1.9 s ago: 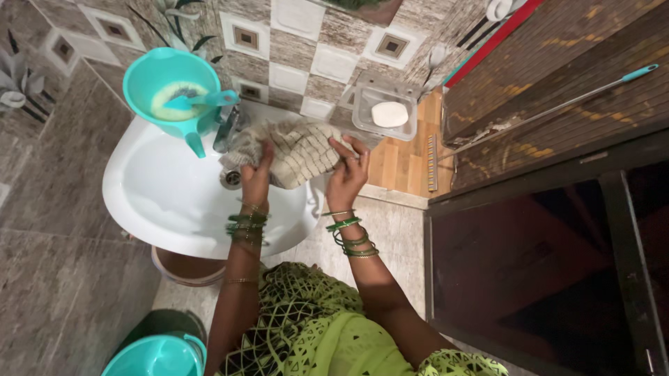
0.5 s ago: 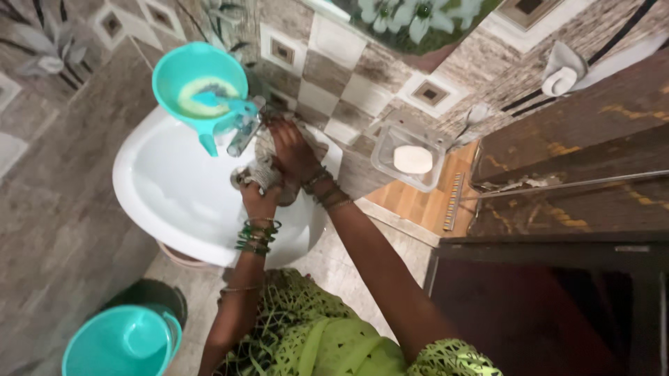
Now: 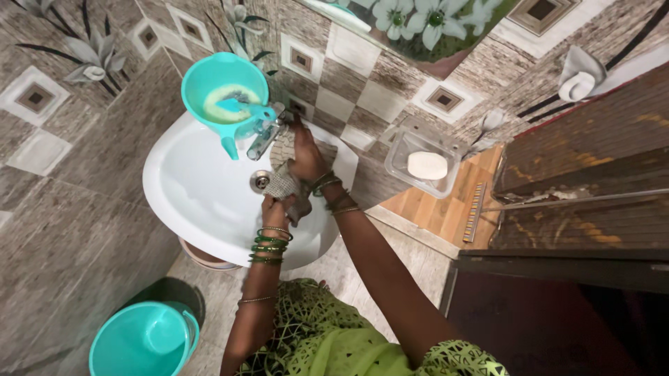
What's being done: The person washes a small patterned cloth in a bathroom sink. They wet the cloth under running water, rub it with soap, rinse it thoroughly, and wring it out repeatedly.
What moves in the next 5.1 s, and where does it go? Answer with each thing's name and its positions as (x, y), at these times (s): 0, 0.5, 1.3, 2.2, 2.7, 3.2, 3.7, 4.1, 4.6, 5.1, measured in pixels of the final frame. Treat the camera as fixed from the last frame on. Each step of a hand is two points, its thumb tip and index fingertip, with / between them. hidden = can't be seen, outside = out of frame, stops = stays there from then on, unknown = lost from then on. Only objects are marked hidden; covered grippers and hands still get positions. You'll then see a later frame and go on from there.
beige patterned cloth: (284, 172) (297, 184) (300, 172) (283, 242) (258, 238) (182, 209) (188, 165) (209, 161) (191, 165) (205, 206)
left hand: (292, 198)/(286, 187) (296, 198)/(295, 190) (308, 190)/(300, 188) (260, 256)/(250, 232) (255, 242)/(246, 225) (179, 207)/(160, 183) (174, 157)/(160, 125) (193, 150)/(189, 116) (180, 158)/(166, 130) (202, 202)/(170, 180)
right hand: (291, 158)/(294, 118) (311, 182)/(299, 160) (306, 172)/(304, 138) (294, 240)/(297, 222) (264, 265)/(262, 229) (191, 240)/(179, 208) (173, 197)/(184, 159) (182, 188)/(202, 181) (167, 194)/(190, 159) (208, 236)/(204, 203)

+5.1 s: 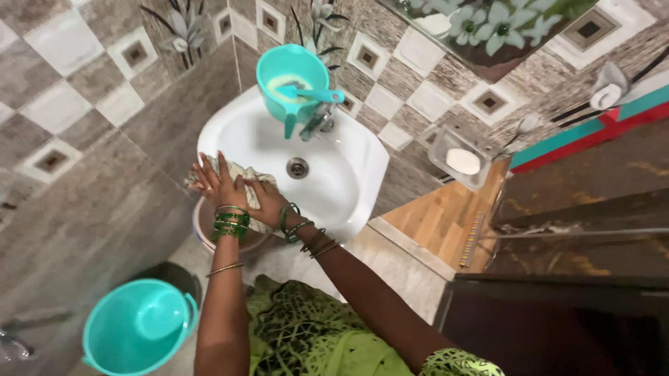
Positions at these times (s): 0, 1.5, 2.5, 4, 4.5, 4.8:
beige patterned cloth: (246, 183) (276, 200) (279, 205) (239, 169) (269, 88) (298, 100)
teal plastic mug with brush: (293, 84) (272, 121) (360, 128) stops
left hand: (242, 180)/(220, 153) (250, 187)/(248, 171) (251, 190)/(248, 175) (226, 156)/(216, 136) (254, 97)/(248, 89) (286, 107)/(291, 93)
right hand: (244, 211)/(246, 180) (293, 145)/(300, 136) (363, 161)/(375, 155) (236, 183)/(234, 159) (249, 111)/(258, 87) (286, 121)/(305, 109)

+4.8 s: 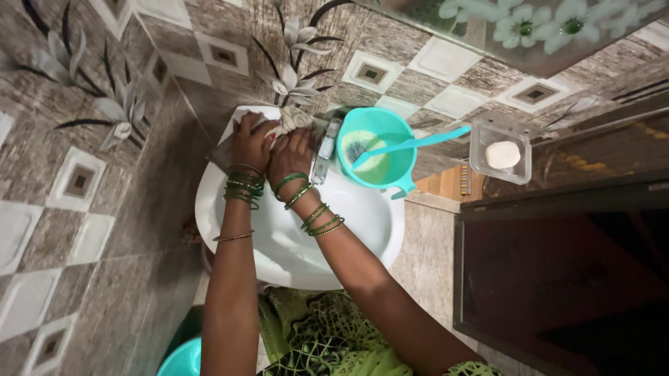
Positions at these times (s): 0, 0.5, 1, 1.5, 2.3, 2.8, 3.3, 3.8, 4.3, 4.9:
beige patterned cloth: (282, 125) (281, 128) (270, 126) (285, 128) (268, 127) (280, 138) (257, 151) (280, 147) (250, 175) (261, 142)
left hand: (271, 138)/(272, 120) (282, 128)/(264, 107) (271, 128)/(248, 112) (278, 138)/(276, 116) (269, 133)/(250, 111) (276, 127)/(254, 109) (252, 154)/(234, 136) (270, 151)/(283, 132) (223, 157)/(198, 149) (236, 157)/(230, 151)
right hand: (277, 153)/(293, 133) (281, 156)/(298, 130) (283, 154)/(281, 132) (282, 148)/(297, 131) (267, 134)/(287, 115) (290, 136)/(303, 112) (265, 161)/(270, 138) (281, 152)/(298, 131) (260, 183)/(290, 150) (258, 172)/(270, 137)

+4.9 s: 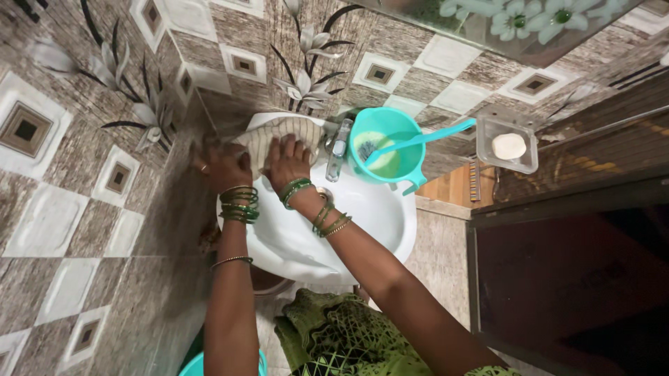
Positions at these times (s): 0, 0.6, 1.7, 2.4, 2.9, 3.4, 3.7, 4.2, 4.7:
beige patterned cloth: (269, 141) (289, 129) (271, 123) (240, 162) (237, 234) (303, 260) (294, 259) (306, 166) (253, 165)
left hand: (245, 156)/(239, 150) (285, 135)/(286, 112) (271, 139)/(265, 112) (241, 185)/(222, 163) (267, 237)/(246, 220) (317, 272)/(295, 267) (304, 269)/(282, 277) (298, 170)/(311, 151) (240, 175)/(245, 161)
right hand: (267, 170)/(277, 135) (294, 142)/(307, 123) (276, 134)/(272, 118) (259, 186)/(236, 162) (267, 237)/(253, 220) (325, 253)/(307, 236) (312, 246)/(301, 231) (300, 176)/(305, 170) (255, 187)/(262, 170)

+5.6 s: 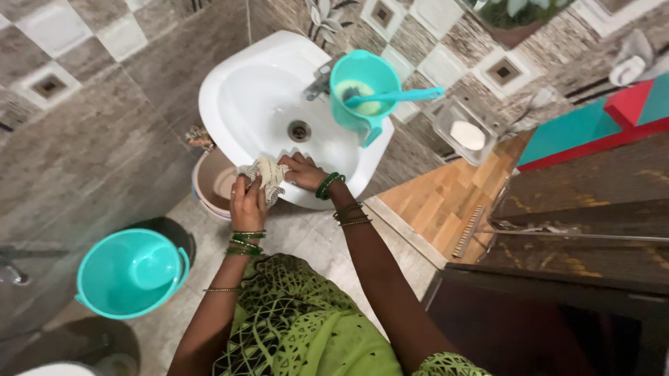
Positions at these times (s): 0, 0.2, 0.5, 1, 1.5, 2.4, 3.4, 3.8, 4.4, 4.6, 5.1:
beige patterned cloth: (268, 175) (288, 189) (302, 180) (291, 147) (300, 145) (293, 168) (310, 158) (293, 152) (297, 150) (306, 144) (299, 134)
teal plastic mug with brush: (364, 92) (364, 92) (364, 92) (383, 98) (365, 101) (304, 36) (303, 34) (308, 40) stops
chrome tap handle: (323, 79) (323, 79) (323, 79) (323, 79) (323, 79) (323, 79) (323, 79) (330, 93) (346, 94) (358, 89) (351, 76)
left hand: (261, 190)/(259, 176) (286, 203)/(282, 190) (293, 186)/(286, 178) (299, 145)/(289, 132) (308, 148)/(300, 135) (300, 167)/(296, 147) (293, 158)/(297, 150) (295, 156)/(291, 143) (301, 148)/(299, 136) (311, 140)/(310, 132) (276, 104)/(298, 116)
right hand: (285, 179)/(281, 168) (306, 188)/(300, 177) (317, 179)/(311, 163) (345, 142)/(358, 126) (359, 129)/(357, 117) (277, 52)/(272, 44) (252, 38)/(266, 25) (328, 92)/(329, 92) (363, 101)/(361, 100) (373, 97)/(372, 95) (316, 113)/(310, 108)

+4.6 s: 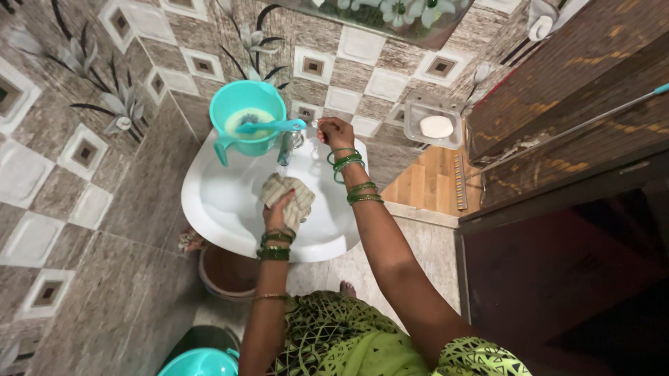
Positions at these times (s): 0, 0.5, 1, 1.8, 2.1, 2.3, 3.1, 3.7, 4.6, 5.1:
beige patterned cloth: (287, 197) (275, 189) (262, 186) (263, 184) (267, 179) (270, 181) (271, 191) (277, 193) (271, 198) (283, 193)
chrome tap handle: (305, 125) (294, 119) (294, 119) (294, 119) (294, 119) (294, 119) (294, 119) (298, 122) (288, 139) (288, 139)
left hand: (291, 193)/(285, 184) (240, 176)/(264, 173) (242, 181)/(258, 171) (252, 163)/(266, 159) (264, 165)/(271, 166) (263, 173)/(268, 172) (266, 184)/(271, 186) (264, 180)/(270, 177) (259, 190)/(271, 192) (270, 188)/(279, 190)
right hand: (321, 123)/(319, 122) (280, 165)/(272, 161) (267, 169)/(267, 158) (270, 177)/(266, 176) (270, 173)/(271, 165) (269, 175)/(272, 167) (276, 170)/(272, 184) (313, 121)/(314, 115) (274, 211)/(278, 206) (296, 164)/(294, 187)

